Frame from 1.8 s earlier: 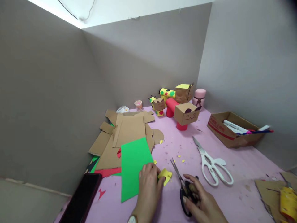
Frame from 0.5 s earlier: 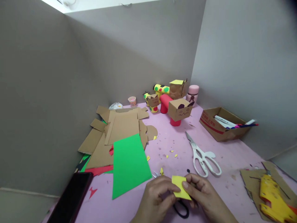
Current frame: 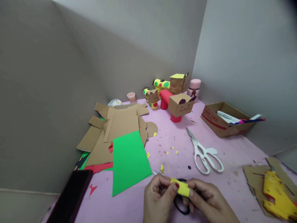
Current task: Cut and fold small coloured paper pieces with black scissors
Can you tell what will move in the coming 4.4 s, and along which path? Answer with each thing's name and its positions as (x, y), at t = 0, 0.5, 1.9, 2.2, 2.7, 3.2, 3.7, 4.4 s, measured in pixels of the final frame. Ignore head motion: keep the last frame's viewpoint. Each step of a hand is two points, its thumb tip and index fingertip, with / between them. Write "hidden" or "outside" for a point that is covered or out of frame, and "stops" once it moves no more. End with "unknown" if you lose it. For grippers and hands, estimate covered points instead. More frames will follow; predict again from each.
left hand: (177, 183)/(173, 190) (179, 185)/(174, 195) (180, 183)/(178, 194) (178, 181)/(176, 191) (181, 184)/(180, 192) (182, 186)/(180, 196) (180, 185)/(182, 199) (181, 184)/(181, 199)
right hand: (185, 189)/(185, 205) (185, 191)/(187, 208) (181, 192)/(182, 199) (179, 197)/(180, 197) (182, 187)/(183, 200) (184, 185)/(191, 202) (184, 183)/(188, 200) (180, 180)/(184, 197)

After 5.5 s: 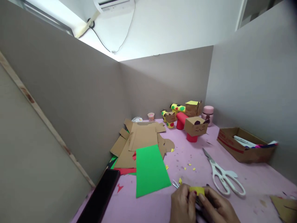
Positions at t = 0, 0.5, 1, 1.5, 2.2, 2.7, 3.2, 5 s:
small yellow paper piece: (197, 191) (187, 181) (196, 188) (192, 194) (194, 195) (195, 194) (195, 195) (205, 210)
left hand: (191, 190)/(195, 202) (185, 181)/(187, 194) (187, 184)/(190, 199) (195, 195)/(192, 199) (197, 197)/(194, 204) (198, 197)/(191, 205) (194, 197)/(192, 210) (196, 197)/(194, 213)
right hand: (198, 195)/(196, 200) (203, 185)/(206, 198) (199, 186)/(205, 199) (195, 195)/(200, 208) (197, 195)/(200, 204) (205, 194)/(207, 204) (202, 196)/(209, 209) outside

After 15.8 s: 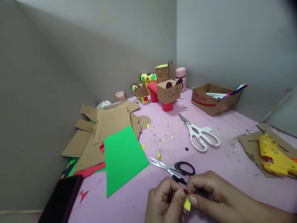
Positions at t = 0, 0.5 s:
right hand: (185, 199)/(193, 209) (193, 220)/(194, 222)

